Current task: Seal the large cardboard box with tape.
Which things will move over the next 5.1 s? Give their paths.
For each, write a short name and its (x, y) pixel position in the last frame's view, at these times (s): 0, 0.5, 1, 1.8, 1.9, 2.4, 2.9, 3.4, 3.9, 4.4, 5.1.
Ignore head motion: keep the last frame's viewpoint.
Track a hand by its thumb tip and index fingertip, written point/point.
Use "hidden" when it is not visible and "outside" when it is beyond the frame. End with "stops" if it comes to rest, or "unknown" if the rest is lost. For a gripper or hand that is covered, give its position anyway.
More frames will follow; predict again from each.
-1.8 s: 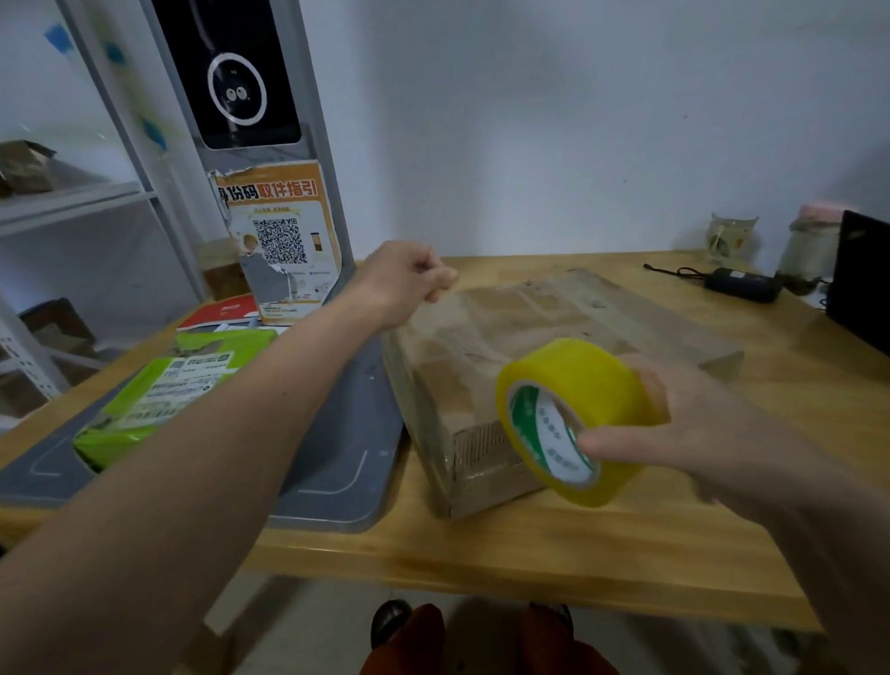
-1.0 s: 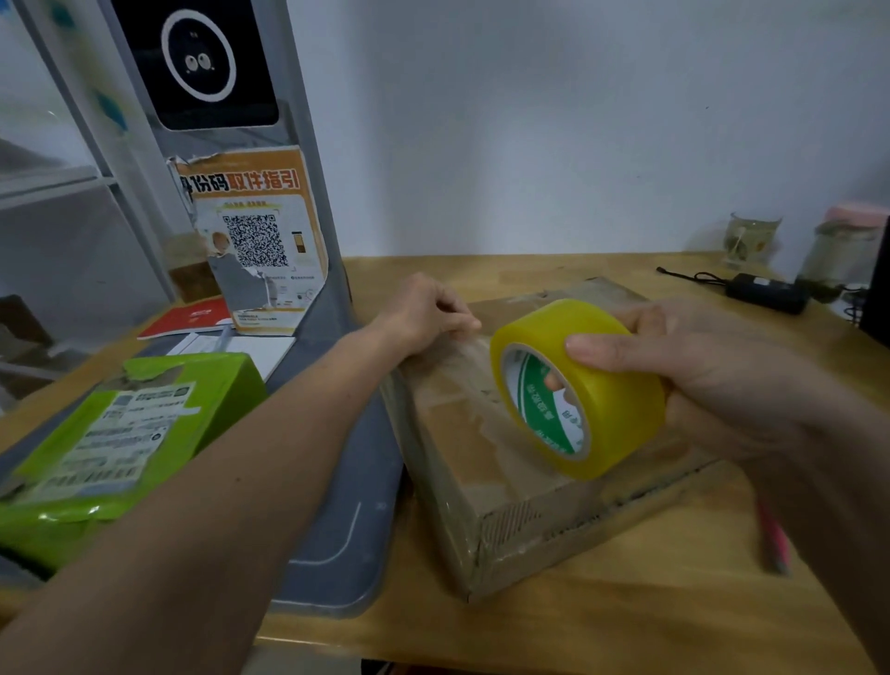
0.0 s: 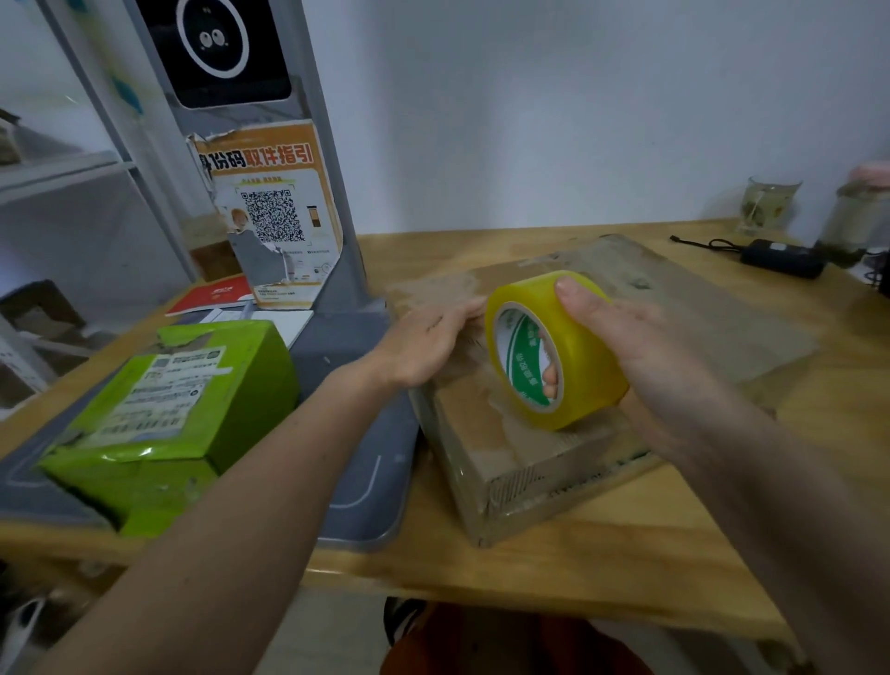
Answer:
large brown cardboard box: (591, 369) (591, 369) (591, 369) (591, 369) (591, 369) (591, 369) (591, 369) (591, 369) (591, 369) (565, 331) (642, 333)
yellowish packing tape roll: (556, 349) (657, 459) (648, 544) (642, 543) (639, 542) (606, 510) (606, 510) (606, 510) (606, 510) (661, 447) (889, 116)
left hand: (468, 303)/(495, 312) (465, 307)/(486, 303) (503, 342)/(488, 308) (544, 383)/(485, 323) (558, 379)/(502, 324) (582, 467)/(539, 368) (536, 469)/(521, 382) (495, 363)/(454, 331) (439, 275)/(426, 296) (408, 273)/(410, 295) (460, 394)/(469, 405)
right hand: (549, 283)/(523, 336) (644, 374)/(622, 438) (636, 475)/(609, 506) (642, 500)/(606, 519) (642, 504)/(604, 517) (681, 460)/(663, 474) (638, 453)/(648, 469) (627, 430)/(631, 451) (631, 427)/(618, 436) (703, 380)/(655, 381) (823, 166)/(801, 167)

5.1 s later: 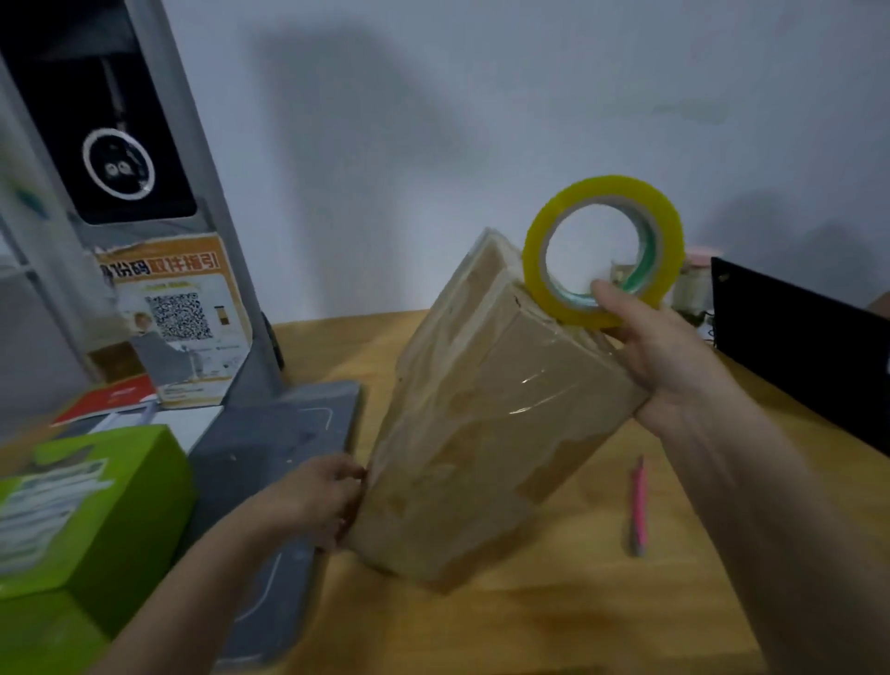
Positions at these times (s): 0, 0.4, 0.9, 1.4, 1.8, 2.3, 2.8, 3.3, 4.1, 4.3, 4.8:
large brown cardboard box: (487, 411) (427, 446) (409, 444) (393, 445) (382, 447) (326, 454) (346, 455) (452, 468) (465, 477) stops
yellowish packing tape roll: (602, 252) (410, 230) (484, 241) (519, 373) (503, 374) (452, 369) (447, 350) (366, 391) (473, 415) (497, 407) (495, 410)
left hand: (356, 479)/(367, 490) (425, 304)/(388, 215) (373, 343)/(349, 226) (353, 352)/(356, 265) (465, 358)/(426, 288) (387, 390)/(327, 284) (346, 359)/(264, 224) (288, 508)/(279, 446) (327, 543)/(310, 436) (341, 547)/(308, 440) (411, 534)/(339, 427)
right hand: (581, 281)/(582, 276) (433, 260)/(434, 269) (513, 245)/(501, 215) (531, 366)/(526, 355) (521, 355)/(509, 337) (464, 380)/(465, 362) (424, 380)/(412, 383) (378, 385)/(405, 386) (493, 397)/(498, 381) (516, 402)/(527, 390) (507, 401)/(509, 394)

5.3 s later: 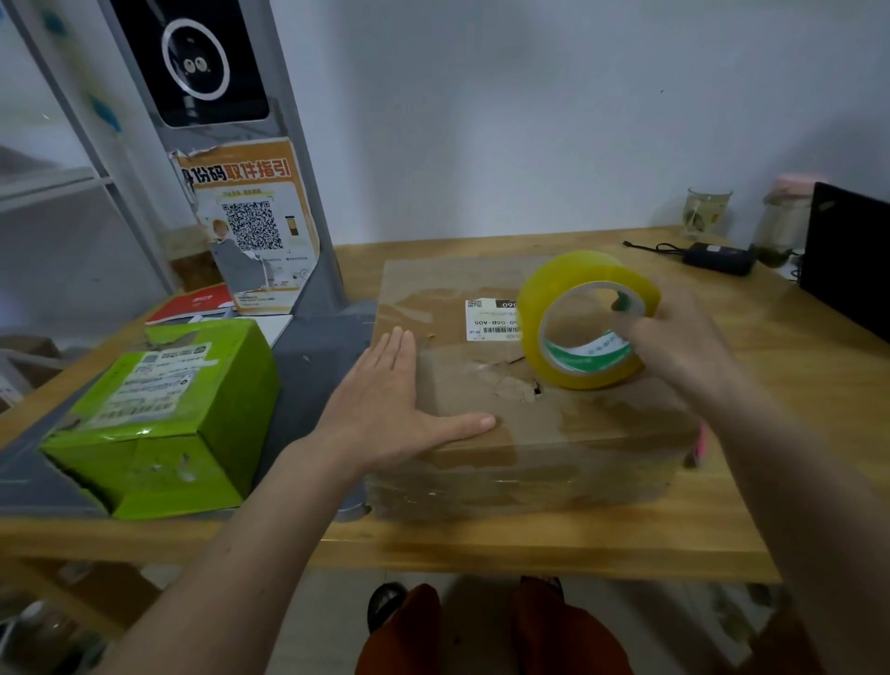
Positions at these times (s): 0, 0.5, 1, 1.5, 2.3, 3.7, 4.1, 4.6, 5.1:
large brown cardboard box: (526, 390) (526, 390) (526, 390) (526, 390) (526, 390) (526, 390) (526, 390) (506, 358) (527, 352)
yellowish packing tape roll: (588, 320) (638, 330) (619, 334) (620, 333) (619, 334) (729, 411) (729, 421) (713, 284) (546, 119)
left hand: (492, 424)/(415, 323) (493, 429)/(425, 331) (566, 455)/(503, 348) (608, 477)/(559, 347) (602, 473)/(553, 349) (650, 462)/(577, 340) (606, 477)/(566, 346) (572, 393)/(491, 290) (533, 200)/(481, 122)
right hand: (603, 309)/(604, 309) (668, 313)/(654, 284) (659, 305)/(634, 266) (636, 317)/(634, 302) (636, 324)/(636, 303) (737, 397)/(737, 374) (712, 430)/(722, 424) (678, 307)/(654, 314) (585, 121)/(588, 157)

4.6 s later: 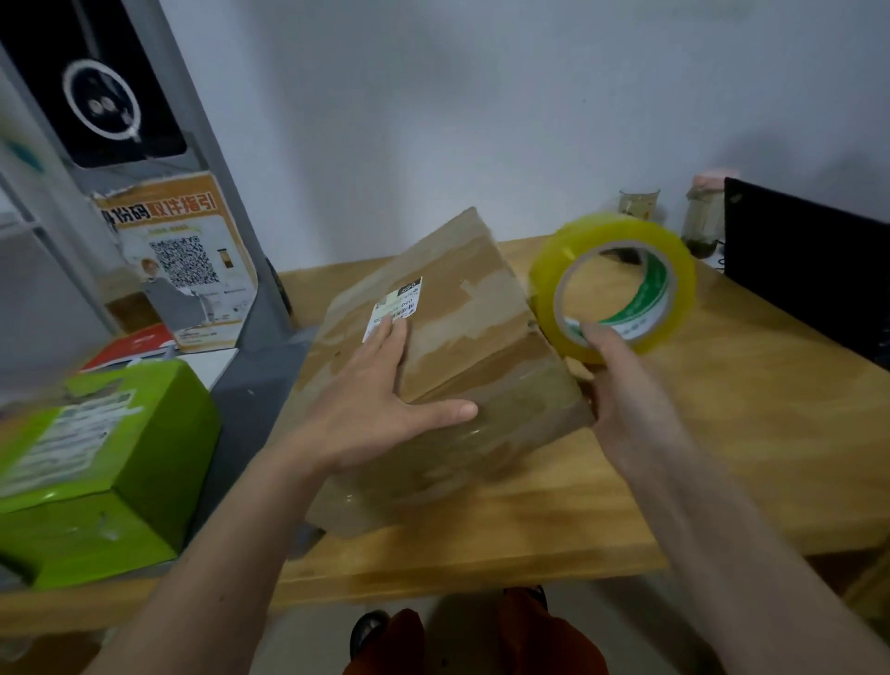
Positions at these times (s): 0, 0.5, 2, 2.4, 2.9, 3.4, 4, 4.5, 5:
large brown cardboard box: (431, 376) (423, 370) (402, 380) (424, 405) (459, 382) stops
yellowish packing tape roll: (612, 288) (424, 150) (396, 263) (347, 370) (505, 335) (500, 336) (551, 319) (539, 323) (524, 324)
pink utility knife: (626, 422) (626, 422) (626, 422) (626, 422) (626, 422) (626, 422) (626, 422) (626, 422) (634, 402)
left hand: (478, 409)/(410, 310) (401, 230)/(363, 154) (285, 411)/(288, 370) (366, 431)/(326, 372) (436, 469)/(369, 367) (489, 426)/(429, 330) (501, 422)/(428, 328) (536, 416)/(465, 335) (536, 404)/(469, 342)
right hand: (580, 313)/(568, 320) (454, 148)/(468, 181) (424, 282)/(432, 333) (370, 347)/(392, 348) (521, 320)/(522, 307) (510, 330)/(522, 317) (563, 299)/(571, 303) (555, 322)/(568, 331) (628, 399)/(634, 408)

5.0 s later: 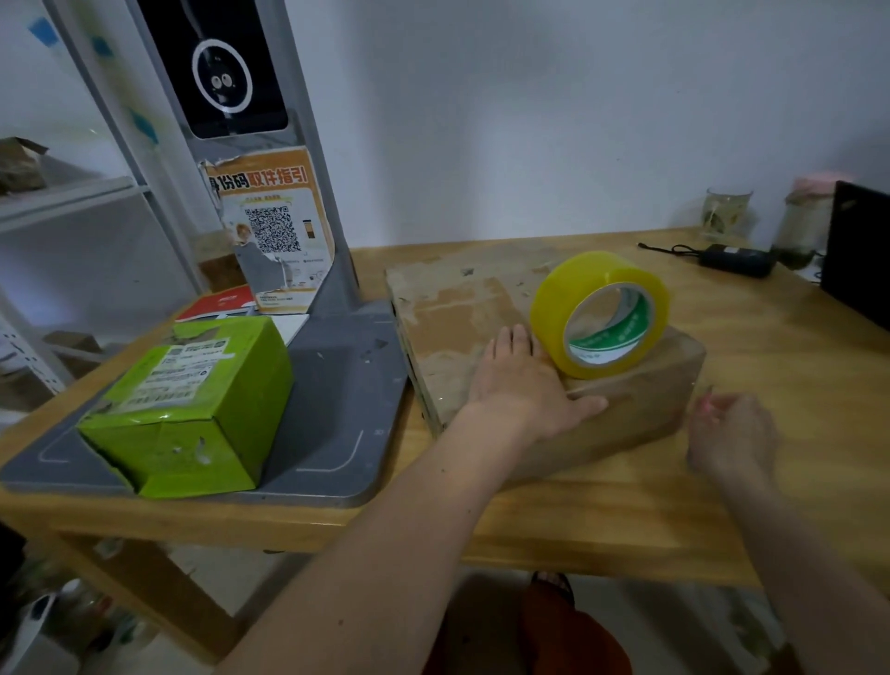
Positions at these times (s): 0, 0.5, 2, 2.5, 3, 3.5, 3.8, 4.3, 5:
yellowish packing tape roll: (599, 315) (599, 315) (581, 298) (582, 299) (574, 294) (558, 281) (546, 277) (517, 267) (481, 288)
pink utility knife: (706, 408) (696, 425) (593, 411) (590, 396) (616, 389) (609, 393) (596, 376) (731, 424) (727, 446)
left hand: (603, 395)/(537, 327) (617, 390)/(561, 343) (584, 325)/(571, 301) (591, 319)/(574, 306) (590, 330)/(568, 313) (568, 314)/(551, 305) (550, 310)/(543, 298) (533, 293)/(523, 285) (502, 312)/(489, 298)
right hand: (699, 404)/(704, 415) (691, 428)/(712, 413) (570, 417)/(568, 398) (578, 400)/(588, 413) (607, 387)/(601, 386) (599, 400)/(587, 378) (583, 374)/(580, 369) (750, 467)/(743, 443) (504, 388)/(522, 354)

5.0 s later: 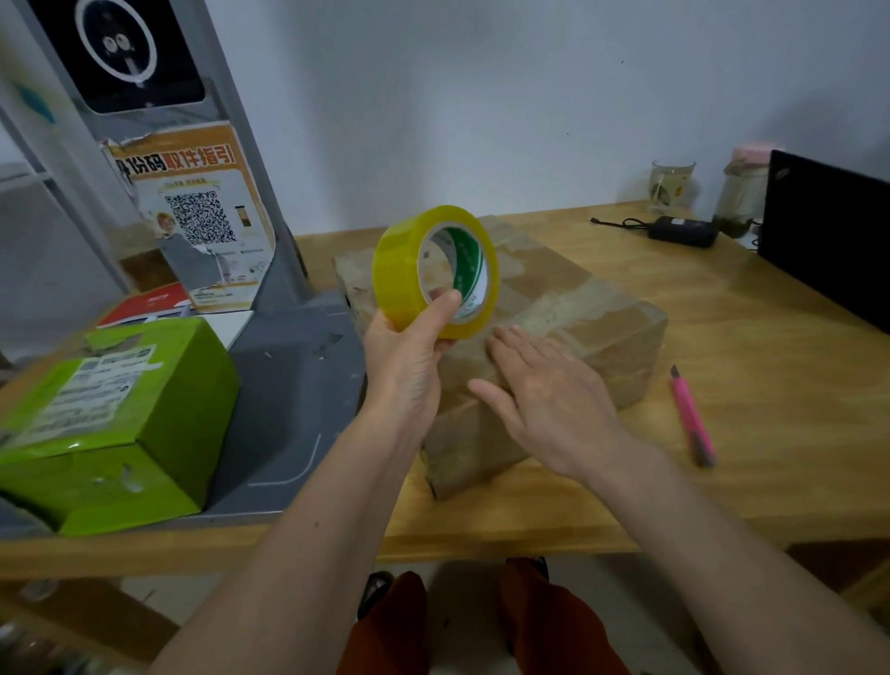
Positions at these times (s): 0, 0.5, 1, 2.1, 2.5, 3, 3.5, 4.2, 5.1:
large brown cardboard box: (498, 345) (498, 345) (498, 345) (498, 345) (498, 345) (498, 345) (498, 345) (498, 345) (475, 284)
yellowish packing tape roll: (437, 273) (433, 269) (412, 289) (414, 305) (442, 316) (597, 311) (773, 386) (767, 397) (767, 397)
left hand: (461, 298)/(446, 283) (455, 288)/(436, 275) (419, 302)/(431, 316) (435, 300)/(433, 299) (461, 310)/(465, 311) (658, 385)/(625, 316) (798, 424)/(799, 391) (597, 410)/(575, 339) (423, 290)/(406, 285)
right hand: (468, 380)/(485, 340) (520, 346)/(533, 310) (461, 345)/(470, 346) (467, 346)/(466, 312) (504, 334)/(506, 344) (660, 380)/(686, 394) (811, 428)/outside (711, 374)/(707, 359) (526, 313)/(552, 270)

